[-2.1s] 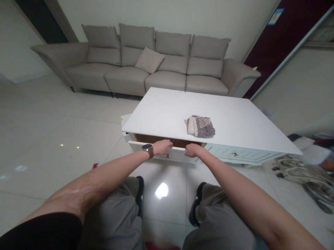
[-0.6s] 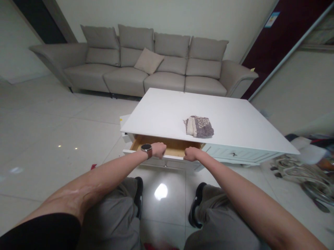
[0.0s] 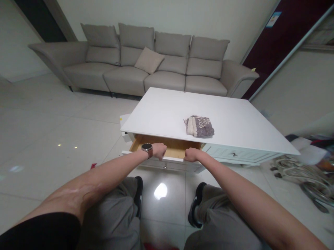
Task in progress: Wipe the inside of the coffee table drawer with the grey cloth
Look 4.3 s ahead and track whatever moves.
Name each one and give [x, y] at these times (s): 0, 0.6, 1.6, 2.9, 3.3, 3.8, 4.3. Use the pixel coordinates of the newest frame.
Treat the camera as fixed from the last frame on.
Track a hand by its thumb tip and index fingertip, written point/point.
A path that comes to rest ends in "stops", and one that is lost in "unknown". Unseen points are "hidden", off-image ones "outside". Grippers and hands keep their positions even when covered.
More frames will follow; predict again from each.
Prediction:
white-fronted wooden drawer: [168, 153] [167, 153] [166, 156] [164, 164] [160, 165] stops
grey patterned cloth: [199, 126] [199, 126] [199, 126] [199, 126] [198, 126] [195, 129] [179, 144]
left hand: [160, 160]/[162, 157] [153, 162]/[153, 157] [154, 166]/[150, 162] [152, 186]/[151, 179] [162, 172]/[164, 165] [158, 168]/[161, 162] [166, 146]/[164, 131]
right hand: [185, 159]/[187, 158] [194, 165]/[193, 163] [196, 170]/[192, 167] [194, 175]/[190, 168] [193, 141]/[195, 126] [193, 139]/[189, 136] [190, 139]/[188, 131]

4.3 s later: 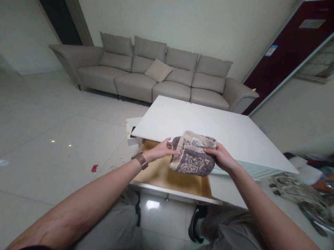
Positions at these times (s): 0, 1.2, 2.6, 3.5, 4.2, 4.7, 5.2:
white-fronted wooden drawer: [171, 176] [171, 176] [171, 176] [171, 176] [171, 176] [171, 176] [176, 170]
grey patterned cloth: [192, 153] [182, 164] [178, 162] [178, 165] [178, 170] [163, 163] [154, 160]
left hand: [180, 154]/[177, 140] [186, 159]/[189, 154] [185, 148]/[177, 156] [185, 153]/[183, 159] [183, 161]/[184, 157] [164, 168]/[165, 162] [159, 170]/[158, 153]
right hand: [203, 150]/[200, 142] [188, 155]/[190, 155] [191, 156]/[193, 157] [186, 156]/[190, 154] [185, 157]/[184, 155] [199, 168]/[198, 166] [203, 175]/[202, 167]

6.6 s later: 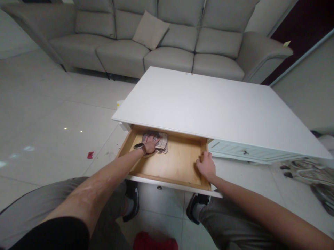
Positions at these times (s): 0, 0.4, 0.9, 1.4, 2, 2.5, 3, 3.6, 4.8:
white-fronted wooden drawer: [166, 158] [162, 154] [158, 160] [163, 166] [162, 163] [163, 159] [163, 165] [160, 161] [163, 169]
grey patterned cloth: [154, 142] [191, 149] [189, 164] [152, 156] [146, 144] [147, 142] [148, 145] [186, 150] [144, 155]
left hand: [156, 148]/[160, 138] [197, 157]/[199, 145] [194, 179]/[197, 166] [149, 168]/[158, 152] [146, 155]/[153, 139] [147, 152]/[154, 136] [148, 156]/[154, 140] [190, 160]/[192, 147] [140, 170]/[152, 151]
right hand: [199, 159]/[202, 155] [204, 156]/[208, 147] [203, 155]/[207, 147] [202, 155]/[208, 147] [200, 158]/[208, 147] [203, 161]/[206, 147] [205, 164]/[203, 155] [205, 161]/[209, 150] [204, 158]/[209, 149]

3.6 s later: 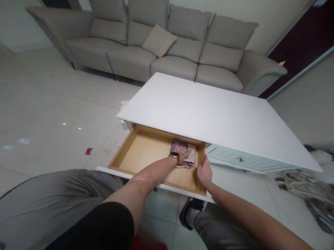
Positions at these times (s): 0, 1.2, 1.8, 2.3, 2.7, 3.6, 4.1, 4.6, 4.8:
grey patterned cloth: [183, 153] [141, 155] [145, 144] [146, 143] [145, 142] [145, 143] [161, 148] [188, 158] [187, 167]
left hand: [186, 163]/[190, 151] [136, 170]/[150, 151] [143, 158]/[153, 139] [143, 156]/[153, 138] [143, 155]/[153, 139] [143, 154]/[154, 139] [159, 160]/[171, 144] [189, 173]/[198, 153] [186, 181]/[196, 162]

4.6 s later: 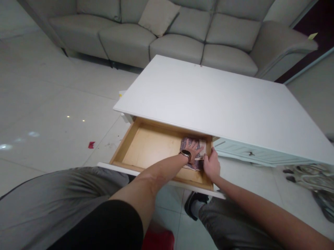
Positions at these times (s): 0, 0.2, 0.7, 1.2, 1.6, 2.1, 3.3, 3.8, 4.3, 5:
grey patterned cloth: [193, 152] [192, 161] [170, 154] [144, 146] [149, 137] [164, 141] [187, 159] [149, 149] [146, 141] [161, 138]
left hand: [194, 167]/[204, 147] [191, 175]/[202, 156] [165, 170]/[179, 149] [134, 163]/[153, 143] [142, 150]/[157, 132] [159, 157]/[172, 136] [183, 174]/[197, 156] [141, 165]/[158, 143] [142, 156]/[154, 136] [158, 153]/[170, 132]

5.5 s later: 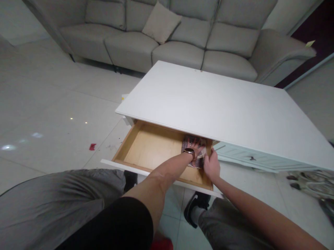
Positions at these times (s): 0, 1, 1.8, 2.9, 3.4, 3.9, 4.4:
white-fronted wooden drawer: [164, 153] [169, 154] [168, 156] [168, 160] [161, 158] [165, 157] [169, 159]
grey patterned cloth: [194, 150] [150, 149] [145, 152] [158, 145] [194, 155] [191, 168] hidden
left hand: [194, 165]/[204, 146] [145, 165]/[159, 144] [137, 168]/[153, 147] [154, 160]/[168, 140] [191, 170]/[204, 150] [189, 182]/[203, 166] unknown
right hand: [207, 154]/[212, 148] [206, 154]/[213, 149] [207, 165]/[213, 154] [208, 167]/[213, 155] [208, 162]/[212, 154] stops

